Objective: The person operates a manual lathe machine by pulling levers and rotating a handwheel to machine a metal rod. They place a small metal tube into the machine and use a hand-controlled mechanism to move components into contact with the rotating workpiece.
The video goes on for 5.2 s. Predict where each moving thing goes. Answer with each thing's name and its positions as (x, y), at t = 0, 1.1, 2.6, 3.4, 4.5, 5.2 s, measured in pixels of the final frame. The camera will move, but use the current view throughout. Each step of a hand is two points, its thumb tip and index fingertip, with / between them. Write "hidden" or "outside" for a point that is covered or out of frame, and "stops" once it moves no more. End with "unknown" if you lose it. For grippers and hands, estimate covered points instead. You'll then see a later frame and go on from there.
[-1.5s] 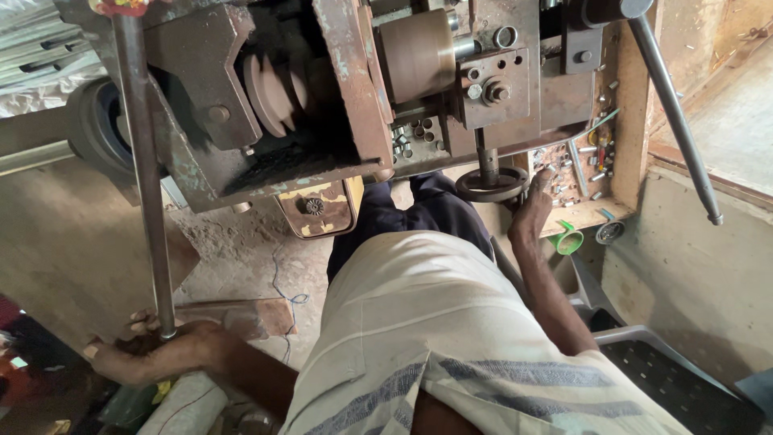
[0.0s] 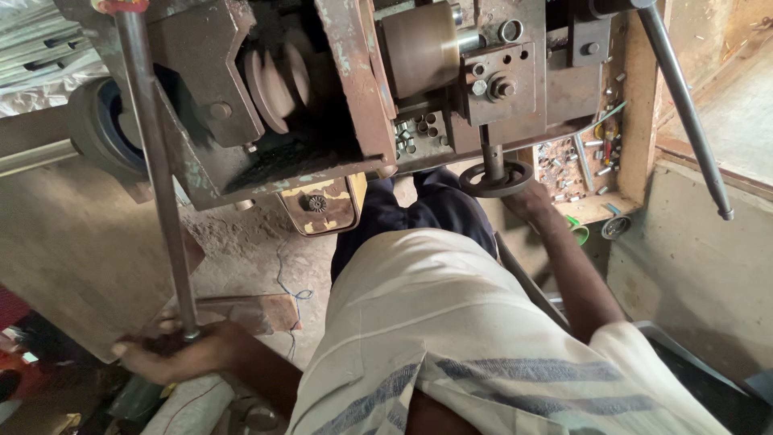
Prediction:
left hand: (172, 312)/(129, 347) (103, 358)/(112, 327) (121, 359)/(94, 338) (132, 340)/(100, 333) (109, 349)/(97, 320) (109, 357)/(92, 320)
right hand: (494, 183)/(487, 185) (555, 169)/(528, 184) (458, 199)/(467, 199) (552, 174)/(520, 193) (496, 186)/(494, 189) (458, 205)/(462, 192)

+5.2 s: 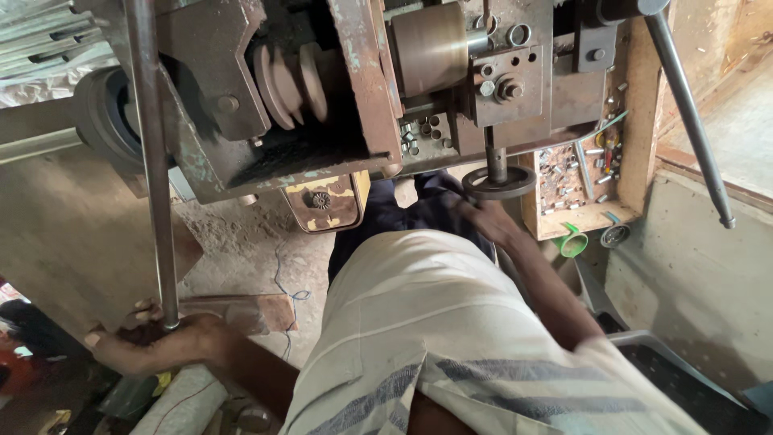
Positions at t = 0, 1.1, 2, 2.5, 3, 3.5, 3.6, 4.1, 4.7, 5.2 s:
left hand: (109, 347)/(92, 311) (110, 348)/(100, 318) (110, 346)/(101, 317) (106, 352)/(91, 319) (125, 343)/(97, 324) (110, 349)/(106, 316) (110, 348)/(111, 314) (116, 346)/(105, 319) (118, 339)/(107, 316) (150, 326)/(106, 330)
right hand: (458, 204)/(463, 190) (556, 168)/(533, 198) (511, 202)/(499, 204) (470, 200)/(475, 191) (480, 206)/(469, 212) (560, 170)/(527, 193) (560, 168)/(529, 194) (536, 175)/(513, 196) (475, 197)/(470, 201) (497, 202)/(495, 193)

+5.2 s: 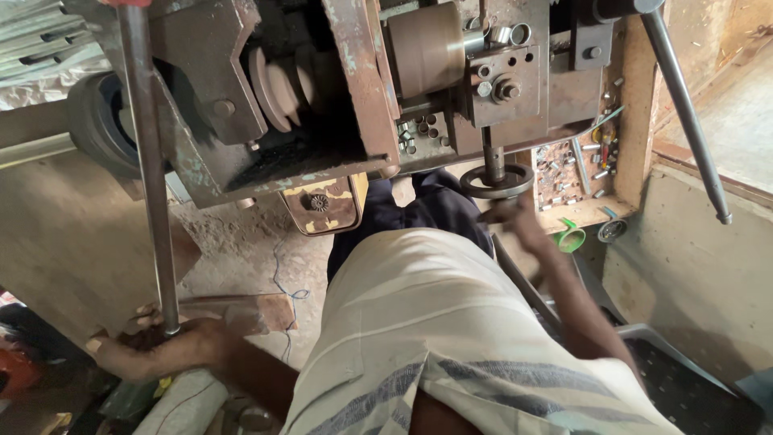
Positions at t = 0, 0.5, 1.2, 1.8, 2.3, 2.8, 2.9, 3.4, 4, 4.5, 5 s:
long steel lever: (152, 169) (157, 175) (155, 170) (162, 171) (154, 176) (172, 161) (158, 162) (136, 167) (148, 137) (153, 145) (169, 144)
short silver metal tube: hidden hidden hidden hidden hidden hidden hidden hidden hidden (515, 124) (580, 127)
left hand: (148, 333)/(104, 338) (143, 346)/(104, 340) (157, 314)/(121, 340) (153, 319)/(108, 345) (154, 335)/(114, 351) (172, 321)/(152, 320) (174, 322)/(167, 315) (205, 293)/(219, 292) (217, 291)/(235, 293) (219, 288)/(227, 281) (218, 280)/(216, 266)
right hand: (497, 206)/(494, 197) (536, 187)/(509, 189) (557, 170)/(535, 201) (484, 184)/(483, 186) (507, 190)/(508, 187) (488, 188)/(486, 169) (489, 195)/(486, 170) (507, 111)/(513, 108) (486, 84)/(489, 93) (516, 122)/(504, 128) (566, 156)/(552, 159)

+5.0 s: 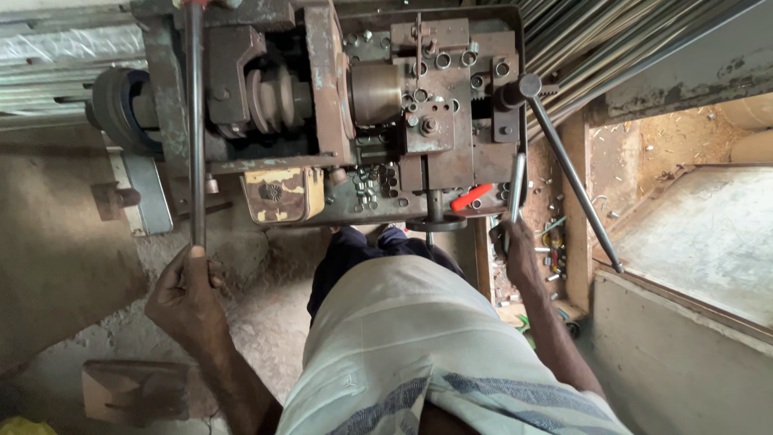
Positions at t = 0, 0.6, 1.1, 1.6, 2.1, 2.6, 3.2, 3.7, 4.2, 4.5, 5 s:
long steel lever: (197, 135) (196, 130) (199, 133) (203, 135) (202, 138) (200, 141) (200, 143) (193, 154) (163, 150) (156, 156) (162, 168)
short silver metal tube: (516, 197) (474, 122) (466, 86) (452, 93) (438, 93) (441, 94) (441, 97) (516, 203) (477, 200) hidden hidden
left hand: (197, 252)/(198, 243) (197, 247)/(195, 238) (200, 251)/(196, 243) (201, 249)/(197, 241) (201, 253)/(197, 245) (201, 252)/(196, 247) (198, 253)/(196, 248) (167, 277)/(187, 288) (131, 296)/(157, 298) (108, 302)/(134, 303) (63, 333)/(84, 317)
right hand: (507, 218)/(497, 222) (466, 143)/(477, 140) (485, 114)/(487, 95) (468, 120)/(470, 104) (464, 115)/(454, 100) (464, 103)/(455, 106) (462, 105)/(463, 120) (490, 212)/(489, 230) (468, 196)/(458, 207) (446, 192)/(446, 193) (424, 246)/(416, 239)

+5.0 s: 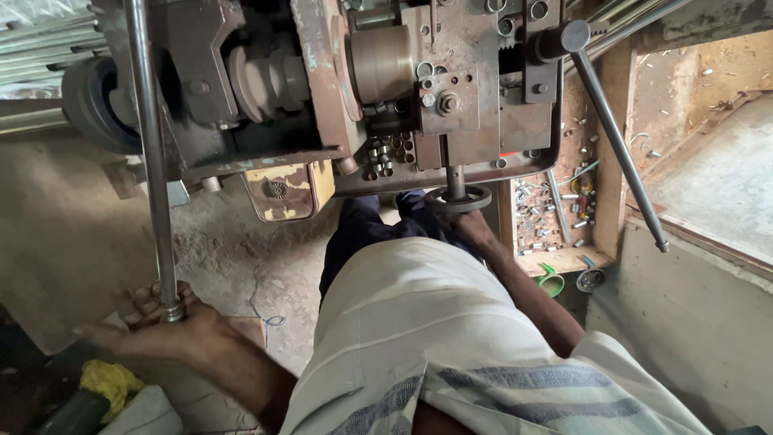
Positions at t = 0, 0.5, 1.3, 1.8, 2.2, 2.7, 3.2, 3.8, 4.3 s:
long steel lever: (155, 151) (163, 159) (133, 173) (133, 170) (129, 171) (135, 169) (136, 169) (135, 167) (131, 163)
round metal handwheel: (458, 198) (452, 197) (443, 199) (440, 198) (430, 189) (438, 195) (427, 186) (433, 190) (435, 195)
left hand: (83, 335)/(103, 312) (79, 345)/(109, 312) (74, 305)/(20, 330) (59, 312)/(25, 311) (73, 301)/(23, 314) (74, 298)/(20, 316) (78, 296)/(30, 313) (84, 292)/(30, 310) (76, 290)/(24, 307)
right hand: (444, 211)/(436, 203) (431, 206)/(430, 202) (424, 207)/(427, 218) (468, 228)/(463, 228) (429, 230)/(430, 240) (468, 216)/(464, 216) (470, 210)/(453, 228) (502, 210)/(480, 237) (508, 207)/(490, 236)

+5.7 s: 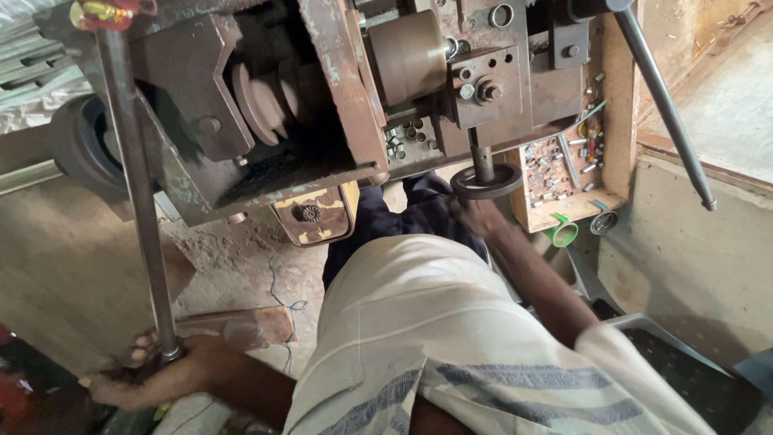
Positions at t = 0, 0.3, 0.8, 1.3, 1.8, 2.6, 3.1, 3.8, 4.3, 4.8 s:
left hand: (134, 347)/(94, 381) (156, 334)/(111, 376) (133, 345)/(82, 381) (133, 342)/(88, 375) (127, 344)/(83, 373) (131, 356)/(87, 382) (145, 346)/(101, 384) (133, 344)/(88, 378) (122, 370)/(96, 372) (133, 359)/(87, 381)
right hand: (466, 197)/(461, 195) (479, 187)/(483, 186) (474, 192)/(471, 187) (544, 172)/(516, 194) (547, 168)/(522, 199) (504, 187)/(496, 194) (477, 189)/(476, 184) (521, 184)/(499, 188) (547, 169)/(522, 202) (538, 166)/(507, 187)

